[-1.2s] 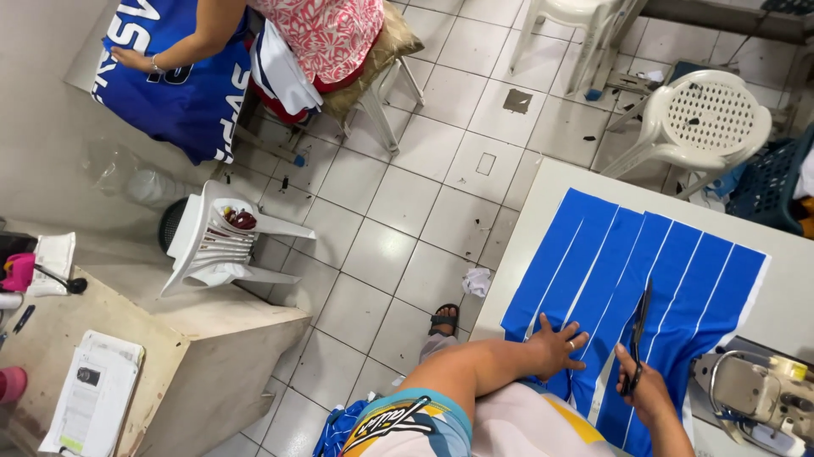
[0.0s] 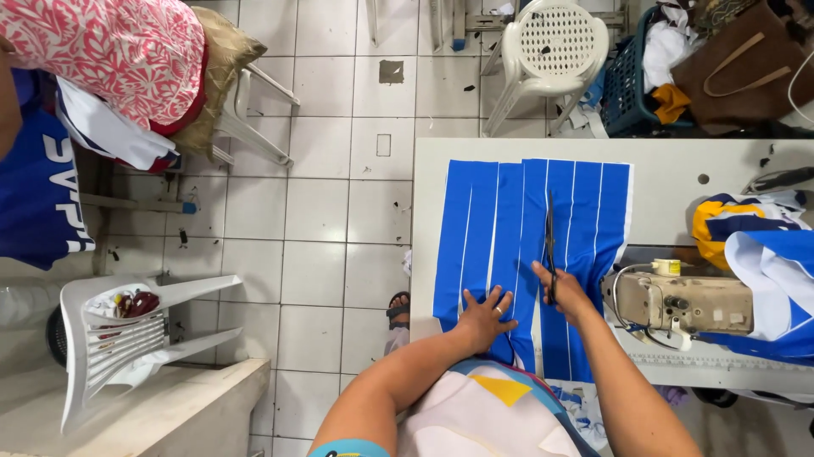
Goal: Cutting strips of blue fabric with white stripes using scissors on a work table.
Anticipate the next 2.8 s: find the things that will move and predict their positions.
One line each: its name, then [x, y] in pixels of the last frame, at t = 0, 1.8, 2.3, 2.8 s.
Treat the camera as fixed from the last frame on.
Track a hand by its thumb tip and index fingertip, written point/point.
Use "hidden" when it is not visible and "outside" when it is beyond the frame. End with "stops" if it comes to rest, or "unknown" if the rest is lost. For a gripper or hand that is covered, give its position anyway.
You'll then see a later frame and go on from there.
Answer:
black tailor's scissors: [549, 251] hidden hidden [610, 355]
bunch of blue fabric strips: [486, 254] [473, 281] [471, 274] [516, 306]
left hand: [484, 347]/[513, 324] [471, 376]/[476, 325] [468, 356]/[483, 333] [568, 368]/[572, 364]

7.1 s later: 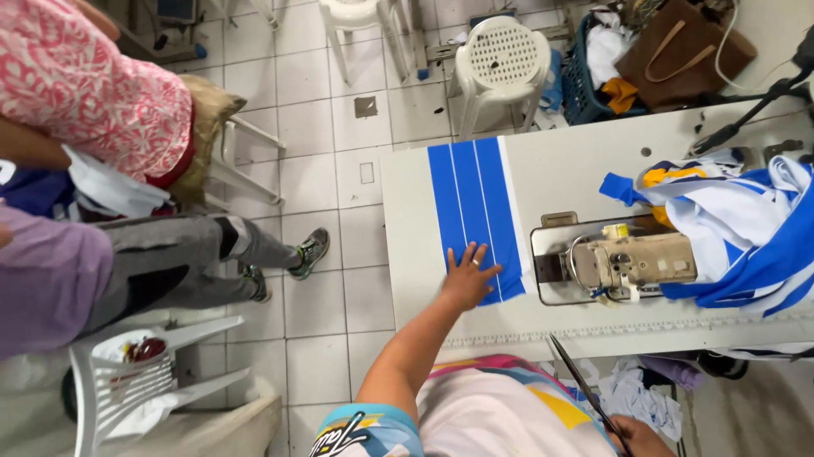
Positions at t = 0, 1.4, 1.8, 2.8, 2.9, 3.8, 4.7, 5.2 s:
black tailor's scissors: [591, 399] [491, 370] [490, 347] [473, 280] [473, 276] [468, 219] [544, 403] [511, 359]
left hand: [493, 290]/[502, 267] [448, 361]/[463, 330] [450, 365]/[466, 333] [439, 352]/[461, 332] [438, 350]/[460, 330] [437, 338]/[458, 327] [469, 353]/[487, 320] [467, 360]/[488, 329]
right hand: [600, 426]/[598, 431] [481, 396]/[495, 411] [469, 363]/[486, 379] [456, 294]/[476, 313] [454, 294]/[475, 311] [453, 233]/[472, 251] [543, 427]/[551, 445] [493, 390]/[506, 403]

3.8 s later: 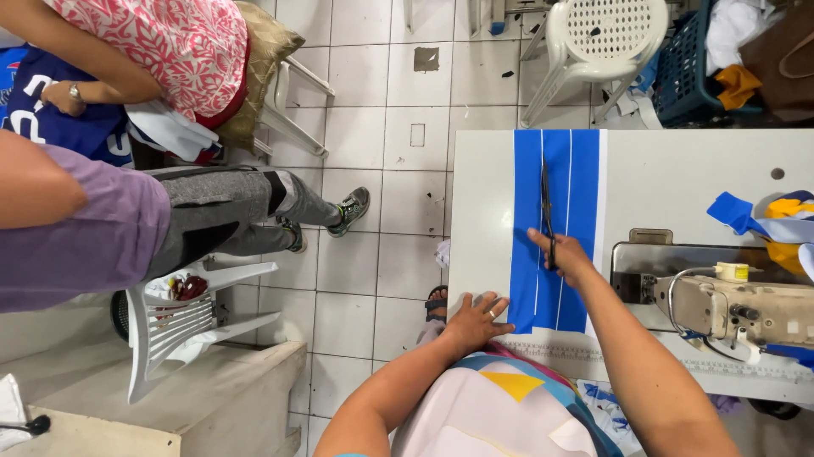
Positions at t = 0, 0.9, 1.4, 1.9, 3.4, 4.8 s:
black tailor's scissors: [547, 216] [590, 418] [560, 366] [566, 365] [567, 265] [577, 202]
left hand: [490, 335]/[513, 328] [521, 356]/[545, 325] [518, 363]/[544, 335] [518, 362]/[544, 334] [509, 345]/[533, 329] [515, 329]/[535, 330]
right hand: [529, 229]/[544, 251] [587, 443]/outside [537, 394]/[548, 409] [541, 390]/[556, 407] [541, 283]/[559, 302] [558, 216]/[574, 237]

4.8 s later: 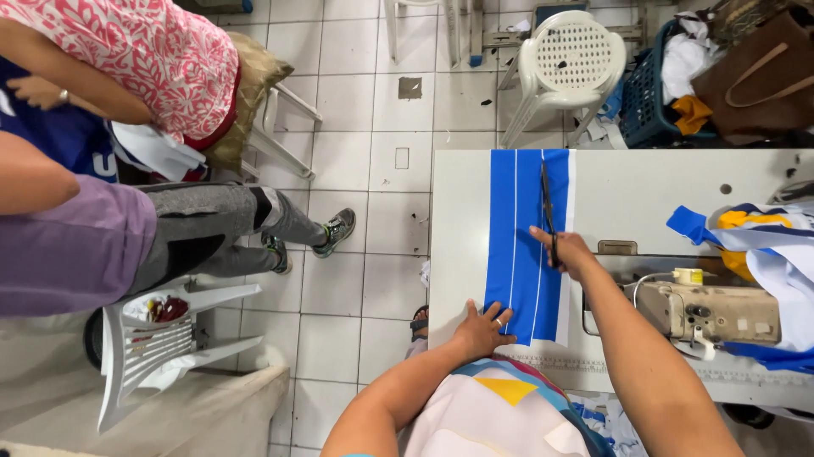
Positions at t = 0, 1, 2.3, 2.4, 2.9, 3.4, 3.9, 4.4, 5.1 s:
black tailor's scissors: [548, 216] [556, 383] [561, 318] [562, 313] [561, 278] [563, 253] [564, 225] [565, 201] [583, 382]
left hand: [495, 340]/[514, 340] [514, 373]/[541, 346] [507, 369]/[535, 343] [507, 368]/[535, 342] [505, 360]/[532, 345] [510, 344]/[532, 343] [516, 347]/[529, 342] [514, 345]/[528, 345] [533, 344]/[548, 304]
right hand: [531, 229]/[547, 249] [539, 407]/[547, 426] [534, 338]/[551, 358] [533, 333]/[552, 352] [535, 297]/[555, 316] [536, 273]/[555, 292] [538, 248]/[560, 267] [537, 218]/[561, 240] [573, 398]/[581, 427]

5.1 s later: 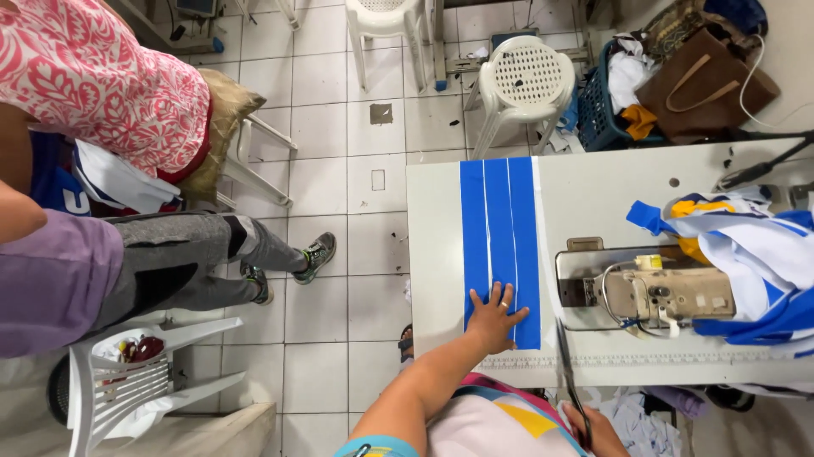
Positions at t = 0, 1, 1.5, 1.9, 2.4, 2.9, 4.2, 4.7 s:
black tailor's scissors: [570, 383] [515, 360] [505, 350] [490, 326] [487, 300] [483, 264] [495, 215] [533, 370]
blue fabric panel with white stripes: [501, 251] [497, 270] [497, 277] stops
left hand: [517, 348]/[528, 308] [496, 392]/[506, 356] [481, 394]/[493, 354] [476, 388]/[487, 357] [471, 378]/[487, 356] [467, 371]/[482, 355] [471, 360]/[485, 353] [483, 371]/[497, 343]
right hand: [562, 400]/[573, 429] [512, 380]/[520, 399] [499, 363]/[506, 384] [481, 346]/[490, 367] [472, 316]/[487, 338] [471, 280]/[486, 302] [486, 224]/[496, 250] [532, 394]/[543, 414]

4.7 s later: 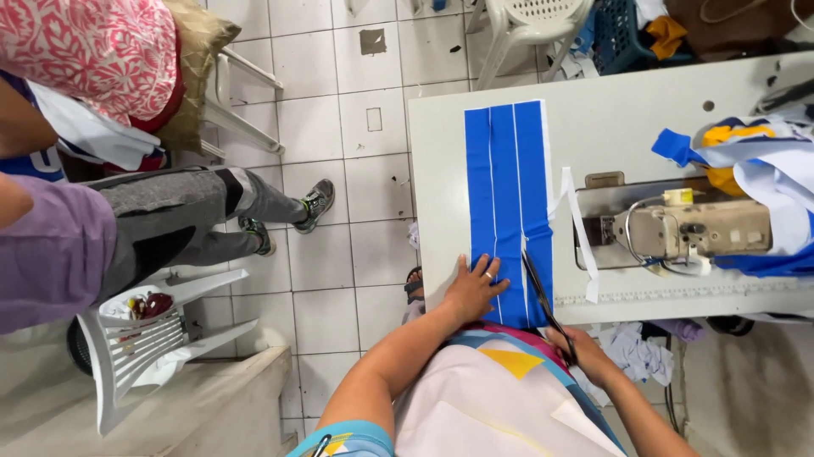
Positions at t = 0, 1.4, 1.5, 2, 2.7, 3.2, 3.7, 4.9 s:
black tailor's scissors: [546, 306] [525, 207] [525, 193] [522, 168] [546, 152] [571, 296] [555, 260] [549, 226]
left hand: [495, 309]/[509, 281] [484, 305]/[503, 287] [483, 304]/[503, 287] [481, 300]/[502, 285] [486, 299]/[506, 284] [517, 318]/[530, 296] [511, 317]/[526, 299] [502, 308]/[520, 294]
right hand: [544, 329]/[555, 347] [509, 218]/[524, 240] [509, 205]/[523, 229] [505, 188]/[526, 207] [534, 169]/[546, 194] [561, 319]/[576, 338] [531, 277]/[550, 298] [530, 256]/[559, 262]

